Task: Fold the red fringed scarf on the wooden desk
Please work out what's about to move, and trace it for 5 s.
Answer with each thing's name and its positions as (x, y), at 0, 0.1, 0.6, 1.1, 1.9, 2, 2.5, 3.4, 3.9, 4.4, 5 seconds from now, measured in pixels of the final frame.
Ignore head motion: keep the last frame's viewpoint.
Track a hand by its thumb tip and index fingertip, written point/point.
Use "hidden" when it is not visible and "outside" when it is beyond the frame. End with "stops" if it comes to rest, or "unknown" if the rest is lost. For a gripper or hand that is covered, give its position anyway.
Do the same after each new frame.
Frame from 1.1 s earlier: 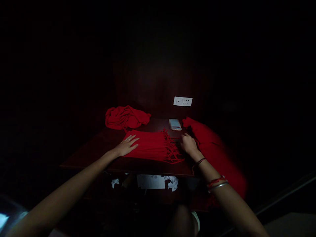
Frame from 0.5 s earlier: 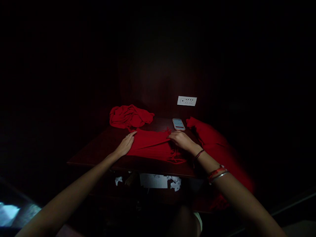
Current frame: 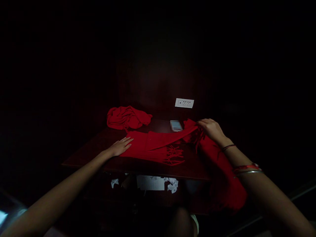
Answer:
red fringed scarf: (153, 145) (149, 146) (138, 145) (137, 140) (148, 144) (148, 143) (149, 139) (140, 138) (147, 138) (159, 128) (145, 138)
left hand: (131, 145)/(132, 139) (126, 144)/(128, 139) (118, 137)/(117, 134) (130, 141)/(130, 135) (137, 154)/(139, 141) (134, 153)/(137, 140) (117, 145)/(113, 131) (105, 146)/(100, 132) (143, 150)/(144, 138) (145, 114)/(146, 116) (173, 144)/(172, 138)
right hand: (199, 127)/(196, 126) (206, 127)/(203, 127) (201, 135)/(197, 136) (215, 115)/(210, 113) (175, 154)/(170, 151) (176, 152)/(171, 151) (180, 145)/(175, 143) (197, 134)/(191, 131) (211, 117)/(208, 116) (227, 110)/(231, 113) (206, 122)/(207, 122)

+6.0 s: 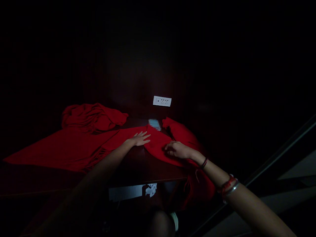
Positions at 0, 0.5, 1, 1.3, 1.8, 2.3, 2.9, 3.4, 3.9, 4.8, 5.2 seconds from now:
left hand: (150, 141)/(150, 135) (151, 144)/(153, 138) (147, 146)/(148, 139) (145, 145)/(146, 138) (140, 144)/(143, 146) (129, 161)/(137, 154) (144, 142)/(143, 136) (142, 142)/(142, 137) (143, 145)/(143, 138) (146, 142)/(144, 138) (144, 140)/(146, 139)
right hand: (169, 153)/(165, 151) (160, 169)/(158, 165) (152, 154)/(155, 143) (152, 150)/(156, 144) (156, 142)/(157, 138) (154, 142)/(157, 136) (162, 138)/(161, 134) (168, 131)/(167, 130) (153, 143)/(152, 144) (152, 143)/(154, 138) (151, 140)/(153, 134)

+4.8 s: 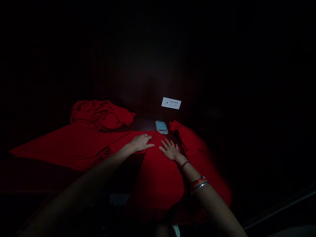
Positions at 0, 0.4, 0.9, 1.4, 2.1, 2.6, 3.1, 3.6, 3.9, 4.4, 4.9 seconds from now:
left hand: (154, 145)/(150, 140) (151, 142)/(153, 142) (154, 149)/(153, 141) (151, 145)/(148, 138) (142, 142)/(140, 136) (143, 142)/(140, 136) (142, 139)/(140, 136) (149, 145)/(147, 138) (148, 142)/(146, 135) unknown

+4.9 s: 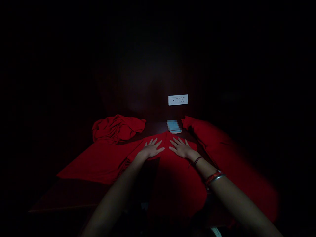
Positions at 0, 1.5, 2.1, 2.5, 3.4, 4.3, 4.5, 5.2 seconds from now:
red fringed scarf: (138, 147) (138, 147) (139, 151) (143, 154) (154, 161) (150, 154) (150, 153) (144, 146)
left hand: (165, 149)/(161, 141) (158, 146)/(153, 140) (87, 163)/(82, 159) unknown

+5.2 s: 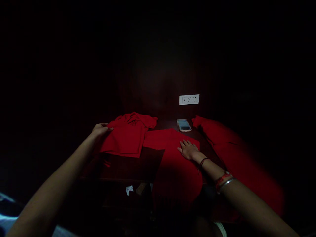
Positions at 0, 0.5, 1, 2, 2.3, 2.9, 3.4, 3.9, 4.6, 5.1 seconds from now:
left hand: (112, 128)/(110, 126) (116, 138)/(113, 132) (164, 139)/(165, 140) (165, 137)/(164, 134) (166, 140)/(163, 136) (167, 139)/(166, 135) (167, 136)/(168, 133) (172, 134)/(172, 133) (174, 125)/(174, 124) (177, 124)/(177, 122)

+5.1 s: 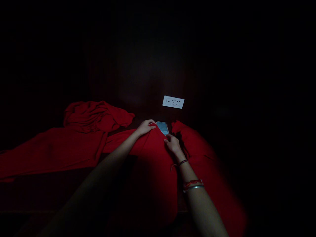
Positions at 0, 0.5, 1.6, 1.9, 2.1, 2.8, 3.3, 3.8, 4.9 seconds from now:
red fringed scarf: (129, 144) (128, 143) (121, 141) (121, 141) (121, 141) (121, 141) (121, 141) (121, 141) hidden
left hand: (155, 126)/(156, 125) (153, 133)/(154, 126) unknown
right hand: (166, 140)/(165, 136) (166, 142)/(165, 137) (160, 139)/(166, 131) (160, 139)/(166, 131) (161, 139)/(166, 132) (159, 141)/(161, 137) (162, 137)/(162, 134) (163, 137)/(166, 131) (147, 155)/(150, 146)

